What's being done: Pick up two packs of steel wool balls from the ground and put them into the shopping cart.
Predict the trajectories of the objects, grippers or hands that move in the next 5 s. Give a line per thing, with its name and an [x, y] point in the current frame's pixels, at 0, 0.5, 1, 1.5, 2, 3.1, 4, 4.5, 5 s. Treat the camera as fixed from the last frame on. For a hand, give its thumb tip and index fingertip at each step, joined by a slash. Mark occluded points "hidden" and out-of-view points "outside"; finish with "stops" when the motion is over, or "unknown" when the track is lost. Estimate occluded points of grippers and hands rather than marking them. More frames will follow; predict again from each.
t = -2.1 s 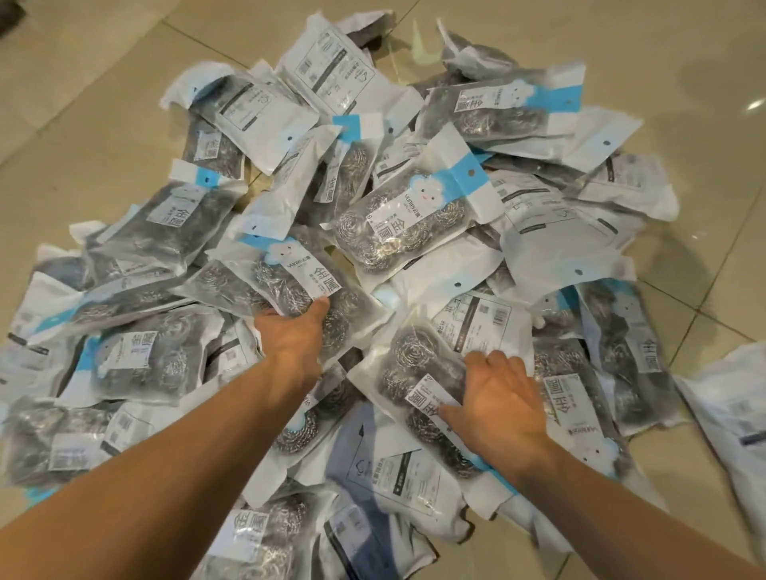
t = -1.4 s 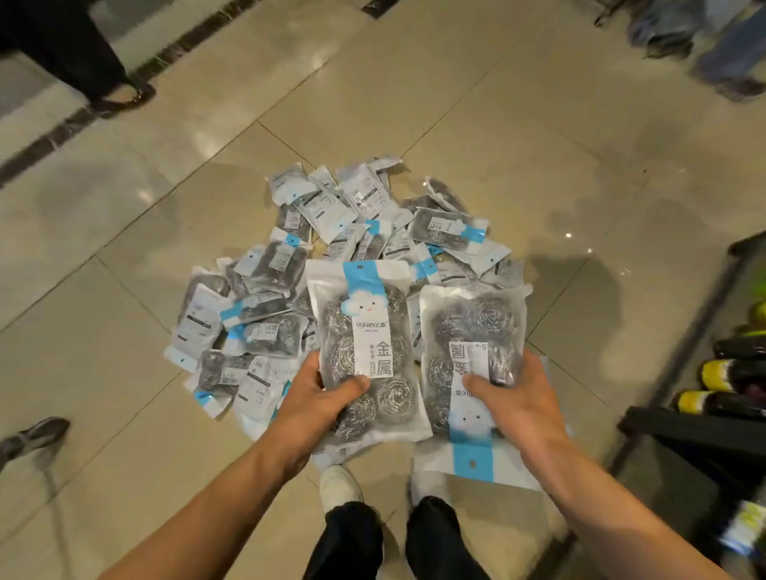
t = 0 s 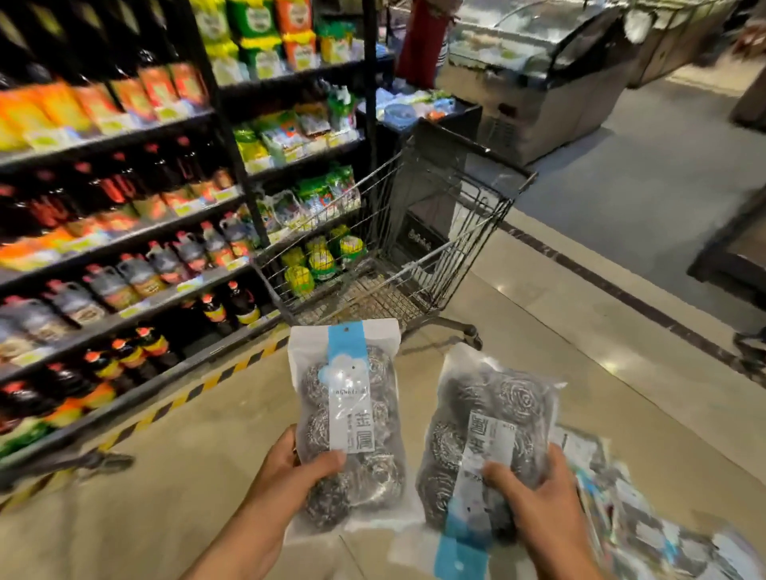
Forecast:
steel wool pack with blue stripe: [348, 425] [315, 343] [304, 285] [300, 256] [326, 263] [323, 310] [314, 297] [306, 305] [306, 305]
steel wool pack with blue stripe: [485, 460] [403, 336] [370, 269] [350, 263] [357, 279] [330, 334] [325, 316] [320, 320] [320, 320]
left hand: [345, 466]/[336, 432] [305, 349]/[296, 331] [299, 273]/[290, 264] [288, 234]/[288, 225] [311, 239]/[320, 236] [307, 288]/[314, 274] [317, 270]/[319, 267] [326, 221]/[331, 224] [387, 257]/[392, 262]
right hand: [475, 473]/[505, 448] [394, 332]/[413, 308] [365, 260]/[375, 241] [341, 245]/[358, 233] [353, 253]/[368, 251] [331, 308]/[339, 314] [334, 289]/[343, 294] [342, 233]/[343, 231] [382, 346]/[381, 339]

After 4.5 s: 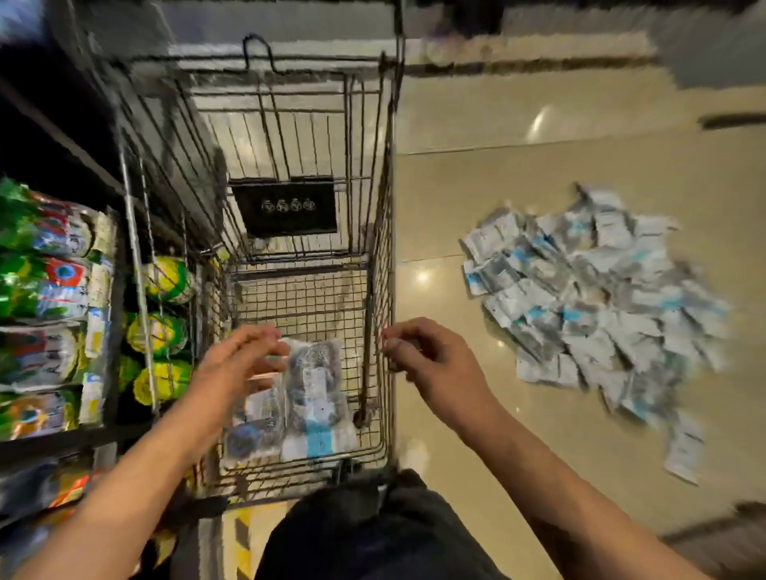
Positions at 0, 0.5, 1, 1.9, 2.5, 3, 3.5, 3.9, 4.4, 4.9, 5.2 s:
steel wool pack with blue stripe: hidden [645, 391] [645, 391] [645, 391] [645, 391] [645, 392] [654, 394] [725, 384] outside outside outside
steel wool pack with blue stripe: hidden [675, 386] [675, 386] [675, 386] [675, 386] [674, 386] [688, 393] [765, 401] outside outside outside
left hand: [272, 342]/[282, 337] [504, 304]/[524, 303] [703, 371]/[715, 376] outside [708, 376]/[699, 369] [654, 386]/[636, 378] [666, 386]/[652, 378] [741, 378]/[724, 373] outside outside outside
right hand: [388, 344]/[383, 340] [721, 416]/[716, 413] outside outside [744, 392]/[739, 396] [678, 383]/[685, 394] [684, 392]/[686, 396] [765, 404]/[761, 404] outside outside outside

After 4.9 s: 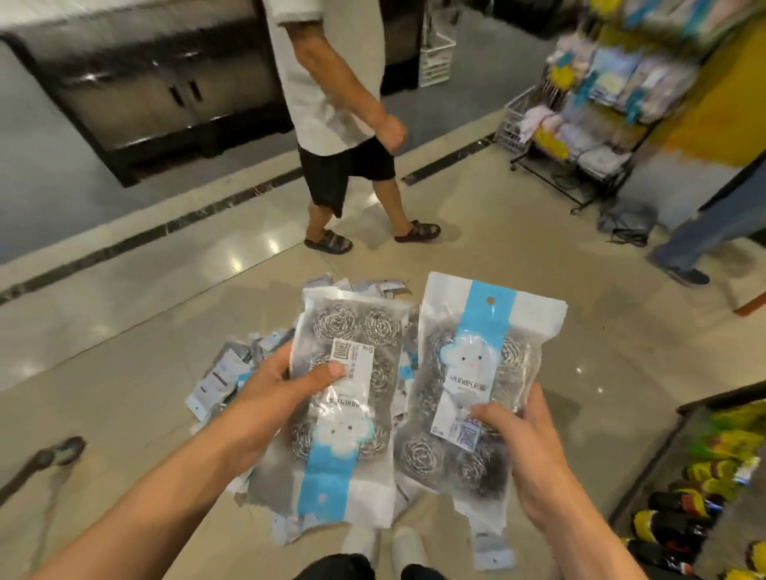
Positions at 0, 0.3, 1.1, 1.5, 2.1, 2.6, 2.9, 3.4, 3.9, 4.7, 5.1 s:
steel wool pack with blue stripe: [341, 404] [320, 429] outside outside outside outside outside outside outside outside outside
steel wool pack with blue stripe: [473, 389] [434, 374] outside outside outside outside outside outside outside outside outside
left hand: [349, 368]/[341, 343] [315, 392]/[306, 381] outside outside outside outside outside outside outside outside outside
right hand: [467, 412]/[490, 373] [436, 393]/[446, 347] outside outside outside outside outside outside outside outside outside

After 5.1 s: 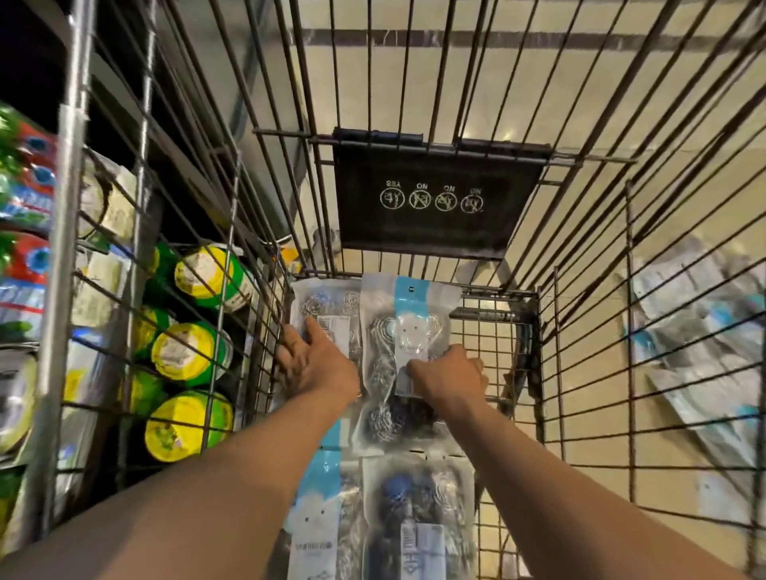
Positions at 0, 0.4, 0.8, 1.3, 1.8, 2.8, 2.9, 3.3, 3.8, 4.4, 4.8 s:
steel wool pack with blue stripe: [329, 347] [321, 357] [317, 334] [317, 334] [317, 334] [317, 334] [317, 334] hidden hidden hidden hidden
left hand: [330, 361]/[301, 313] [325, 373]/[301, 332] outside/[330, 549] unknown
right hand: [408, 368]/[437, 358] [437, 396]/[461, 373] unknown

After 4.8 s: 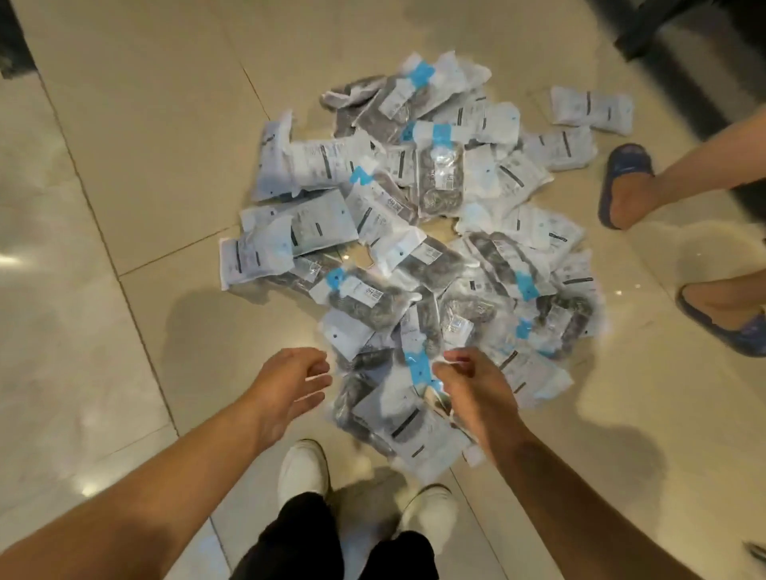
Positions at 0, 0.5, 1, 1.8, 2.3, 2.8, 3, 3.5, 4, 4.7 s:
steel wool pack with blue stripe: [365, 295] [367, 298] [359, 329] hidden hidden hidden hidden hidden hidden hidden
steel wool pack with blue stripe: [418, 335] [415, 337] [439, 377] hidden hidden hidden hidden hidden hidden hidden
left hand: [324, 355]/[326, 359] [374, 302]/[373, 314] [363, 343]/[363, 336] unknown
right hand: [433, 366]/[439, 360] [418, 330]/[445, 331] [444, 374]/[450, 370] unknown

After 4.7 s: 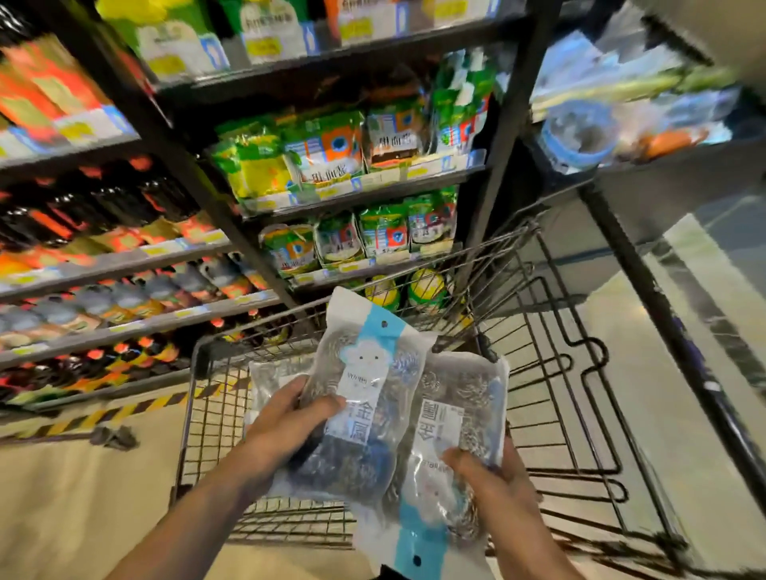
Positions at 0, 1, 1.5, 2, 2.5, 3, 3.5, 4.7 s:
steel wool pack with blue stripe: [359, 397] [391, 390] [394, 391] [406, 406] [414, 414] [416, 422] [416, 422] hidden
steel wool pack with blue stripe: [440, 460] [406, 457] [409, 464] [413, 470] [415, 464] [403, 479] [403, 479] hidden
left hand: [339, 399]/[338, 393] [389, 390]/[387, 368] [386, 390]/[389, 371] [398, 410]/[400, 390] [406, 418]/[410, 389] [391, 410]/[383, 384] [408, 479]/[427, 486] unknown
right hand: [442, 463]/[459, 433] [404, 449]/[413, 459] unknown

